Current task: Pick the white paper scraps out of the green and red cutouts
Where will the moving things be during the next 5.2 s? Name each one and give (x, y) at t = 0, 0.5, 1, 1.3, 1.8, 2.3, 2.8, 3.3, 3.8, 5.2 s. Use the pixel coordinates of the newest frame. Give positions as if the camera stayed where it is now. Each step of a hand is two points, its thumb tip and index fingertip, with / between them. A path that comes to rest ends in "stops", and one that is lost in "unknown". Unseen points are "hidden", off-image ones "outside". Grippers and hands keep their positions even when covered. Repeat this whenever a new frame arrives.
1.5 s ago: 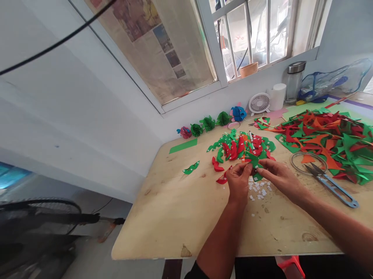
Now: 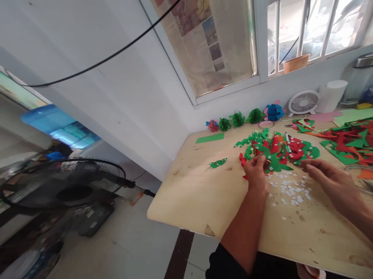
folded green paper honeycomb ornament: (274, 162) (219, 158) (255, 163) (292, 168) (295, 168) (293, 170) (301, 176) (306, 179) (307, 179) (310, 181)
green paper cutout with white dots: (219, 163) (222, 164) (259, 172) (297, 175) hidden hidden hidden hidden hidden hidden
left hand: (266, 154)/(265, 158) (220, 157)/(218, 159) (255, 163)/(253, 164) (293, 163)/(286, 166) (295, 166)/(291, 170) (295, 168)/(292, 171) (300, 170)/(298, 176) (306, 174)/(302, 178) (306, 174)/(304, 179) (310, 176)/(306, 181)
right hand: (304, 167)/(300, 164) (300, 169)/(296, 166) (306, 165)/(300, 164) (314, 161)/(307, 162) (300, 168)/(291, 165) (302, 170)/(292, 168) (297, 168)/(292, 167) (301, 165)/(299, 168) (304, 164)/(299, 168) (308, 162)/(303, 166)

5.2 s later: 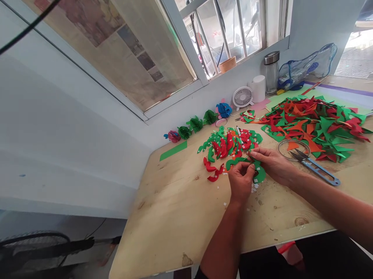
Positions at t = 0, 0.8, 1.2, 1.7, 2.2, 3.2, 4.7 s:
folded green paper honeycomb ornament: (257, 168) (246, 163) (243, 161) (240, 159) (241, 161) (245, 161) (249, 164)
left hand: (256, 164)/(255, 169) (244, 160)/(244, 163) (239, 159)/(239, 161) (237, 158)/(238, 161) (236, 158)/(237, 162) (243, 159)/(244, 164) (241, 163)/(240, 161)
right hand: (250, 153)/(250, 156) (244, 163)/(249, 165) (243, 163)/(246, 166) (243, 166)/(249, 170) (242, 171)/(246, 173) (245, 162)/(248, 167) (248, 163)/(252, 168)

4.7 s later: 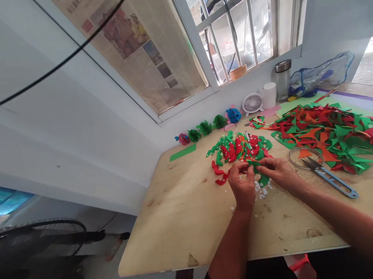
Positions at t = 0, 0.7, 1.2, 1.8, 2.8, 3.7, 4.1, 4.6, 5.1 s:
right hand: (257, 168)/(260, 174) (255, 170)/(265, 176) (255, 170)/(263, 176) (256, 170)/(264, 176) (255, 171)/(261, 177) (257, 170)/(262, 176) (255, 171)/(257, 175) (256, 172)/(252, 173) (256, 172)/(252, 174)

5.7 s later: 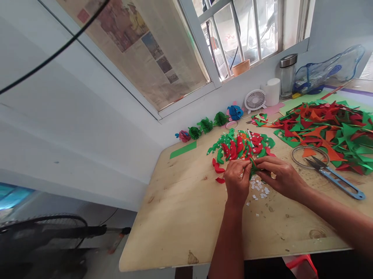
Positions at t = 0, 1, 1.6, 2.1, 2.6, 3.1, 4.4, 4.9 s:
folded green paper honeycomb ornament: (254, 167) (253, 166) (254, 166) (254, 167) (256, 166) (257, 166) (257, 175) (256, 173)
left hand: (250, 165)/(253, 163) (251, 166)/(254, 163) (249, 166)/(253, 165) (242, 163)/(244, 162) (244, 165)/(248, 168) (259, 165)/(255, 160) (251, 167)/(250, 165) (247, 163)/(249, 162)
right hand: (258, 171)/(254, 173) (258, 171)/(253, 174) (258, 172)/(254, 176) (258, 169)/(255, 171) (258, 166)/(256, 169) (256, 168)/(259, 174) (256, 174)/(259, 179) (253, 175)/(258, 181)

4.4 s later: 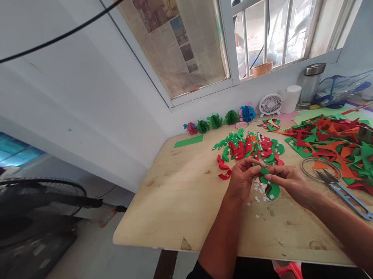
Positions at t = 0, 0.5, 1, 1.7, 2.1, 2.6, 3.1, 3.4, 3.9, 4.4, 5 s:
folded green paper honeycomb ornament: (266, 177) (264, 175) (266, 174) (263, 174) (266, 173) (261, 172) (261, 166) stops
left hand: (261, 167)/(260, 166) (257, 163)/(258, 164) (258, 162)/(257, 158) (258, 165)/(257, 166) (260, 164)/(261, 164) (256, 162)/(252, 165) (264, 169)/(262, 167) (265, 169)/(263, 166) (267, 167)/(265, 165) (267, 168)/(266, 163) (268, 168)/(267, 162)
right hand: (265, 176)/(266, 182) (261, 177)/(264, 183) (263, 174)/(265, 180) (262, 177)/(261, 180) (265, 174)/(268, 181) (262, 175)/(262, 179) (265, 172)/(262, 174) (268, 171)/(263, 170) (267, 172)/(264, 172) (266, 169)/(262, 170) (268, 167)/(264, 170)

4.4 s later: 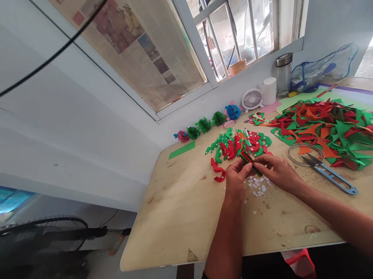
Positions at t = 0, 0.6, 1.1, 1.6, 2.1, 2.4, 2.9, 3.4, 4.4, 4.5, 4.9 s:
left hand: (253, 164)/(253, 159) (255, 164)/(254, 158) (253, 165)/(254, 159) (251, 165)/(253, 160) (249, 163)/(249, 159) (246, 162)/(247, 160) (247, 163)/(247, 161) (251, 163)/(248, 158) (254, 168)/(246, 154) stops

